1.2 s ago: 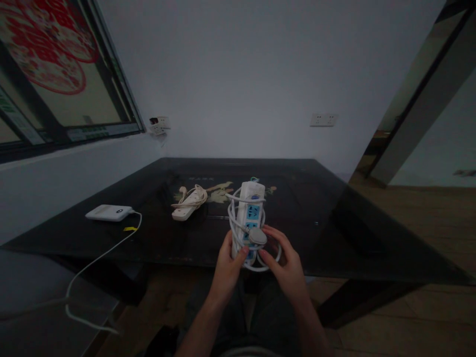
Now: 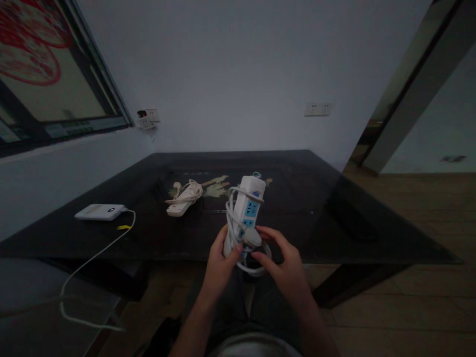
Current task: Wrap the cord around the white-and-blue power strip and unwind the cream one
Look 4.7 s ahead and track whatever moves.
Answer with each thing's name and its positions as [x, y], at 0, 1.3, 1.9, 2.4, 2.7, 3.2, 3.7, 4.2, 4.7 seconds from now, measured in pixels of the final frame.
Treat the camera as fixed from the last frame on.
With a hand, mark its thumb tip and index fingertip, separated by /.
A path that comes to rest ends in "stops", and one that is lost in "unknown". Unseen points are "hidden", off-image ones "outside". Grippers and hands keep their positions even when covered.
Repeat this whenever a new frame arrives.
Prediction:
white-and-blue power strip with cord: [246, 217] [250, 229] stops
left hand: [242, 241]/[237, 222] [234, 253]/[249, 229] [235, 249]/[250, 230] [239, 252]/[250, 236] [205, 212]/[210, 210] [241, 215]/[243, 215] [244, 216]/[243, 216] [243, 216]/[245, 219] [220, 206]/[222, 205]
right hand: [254, 251]/[256, 231] [288, 233]/[287, 225] [298, 213]/[296, 206] [327, 212]/[325, 206] [330, 208]/[327, 204] [321, 191]/[314, 189] [291, 183]/[288, 183] [287, 179]/[286, 180] [259, 198]/[263, 202]

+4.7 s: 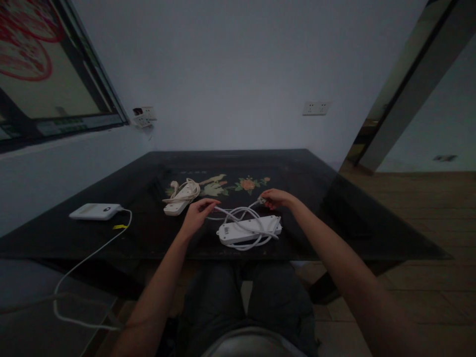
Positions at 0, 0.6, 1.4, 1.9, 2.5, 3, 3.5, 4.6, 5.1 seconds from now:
left hand: [217, 204]/[219, 203] [200, 202]/[199, 209] [246, 217]/[241, 217] [228, 204]/[227, 207] [195, 183]/[195, 181] [200, 182]/[197, 182] unknown
right hand: [257, 196]/[260, 200] [252, 212]/[250, 208] [245, 206]/[250, 215] [246, 209]/[245, 210] [288, 232]/[282, 217] [254, 208]/[251, 208] [241, 209]/[240, 208] [241, 203]/[240, 205] [237, 220]/[236, 210]

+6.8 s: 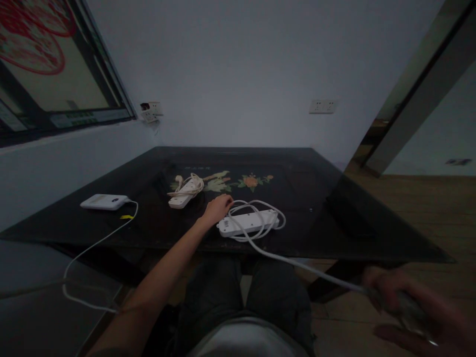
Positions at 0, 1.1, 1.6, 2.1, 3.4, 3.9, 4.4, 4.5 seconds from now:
white-and-blue power strip with cord: [248, 222] [248, 221] [259, 202] [225, 198] [232, 209] stops
left hand: [233, 203]/[234, 204] [251, 235]/[258, 217] [256, 201]/[258, 198] [220, 193]/[231, 197] [220, 196]/[221, 191] [274, 231]/[276, 216] [288, 261]/[289, 265] [289, 267]/[290, 271]
right hand: [362, 313]/[373, 301] [472, 243]/outside unknown

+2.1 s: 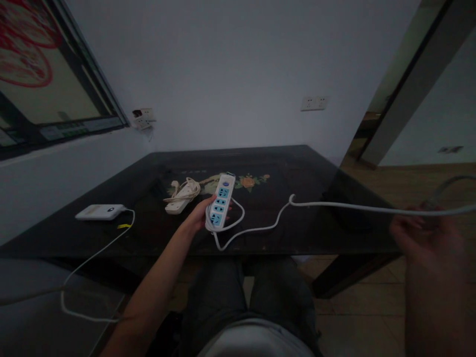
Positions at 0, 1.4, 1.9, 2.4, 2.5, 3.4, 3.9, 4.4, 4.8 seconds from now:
white-and-blue power strip with cord: [221, 201] [229, 211] [226, 210] [227, 211] [227, 211] stops
left hand: [216, 196]/[227, 200] [216, 199]/[217, 194] [273, 230]/[274, 216] [287, 260]/[289, 264] [288, 267]/[290, 270] [284, 282]/[288, 280] [283, 283]/[286, 280] [281, 278]/[284, 277] [275, 271]/[273, 267]
right hand: [429, 214]/[439, 211] [371, 206]/[380, 200] unknown

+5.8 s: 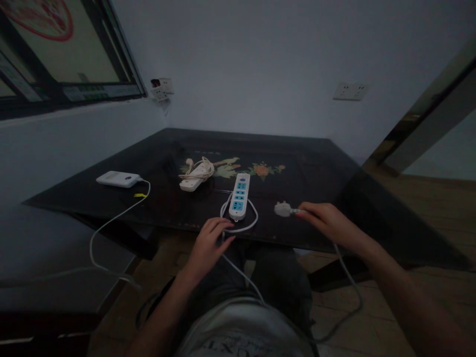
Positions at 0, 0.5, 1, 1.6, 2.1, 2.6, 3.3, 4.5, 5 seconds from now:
left hand: [233, 236]/[236, 229] [230, 226]/[233, 226] [235, 223]/[234, 214] [214, 196]/[214, 192] [115, 164]/[112, 167] [156, 161]/[145, 150] [231, 179]/[232, 173] [225, 208]/[230, 208] [171, 178]/[175, 178]
right hand: [295, 213]/[299, 221] [248, 238]/[249, 241] [239, 233]/[235, 230] [244, 233]/[246, 233] [255, 233]/[257, 240] [255, 231]/[257, 238] [255, 232]/[257, 238] [253, 238]/[256, 239] [253, 236]/[257, 239]

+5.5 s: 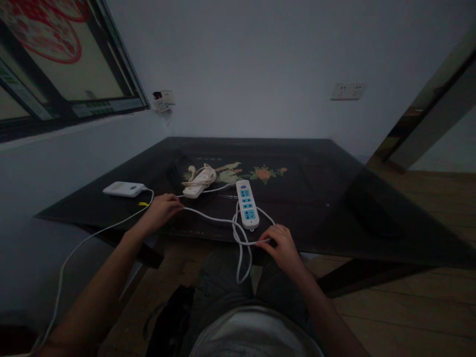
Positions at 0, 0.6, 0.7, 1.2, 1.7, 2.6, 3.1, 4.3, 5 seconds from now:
white-and-blue power strip with cord: [247, 203] [247, 203] [247, 203] [248, 203] [247, 203] [246, 201] [253, 194] [325, 177] [320, 209]
left hand: [180, 209]/[183, 209] [247, 240]/[247, 238] [247, 235]/[245, 234] [185, 177]/[183, 178] [174, 193]/[168, 200] [206, 199]/[203, 204] [207, 203]/[206, 209] [277, 163]/[278, 174] [266, 128]/[263, 134]
right hand: [255, 241]/[260, 244] [254, 241]/[257, 243] [255, 241]/[257, 243] [265, 236]/[268, 234] [266, 239]/[266, 240] [238, 206]/[248, 196] [247, 197]/[255, 180] [330, 184]/[337, 159] [323, 219]/[323, 193]

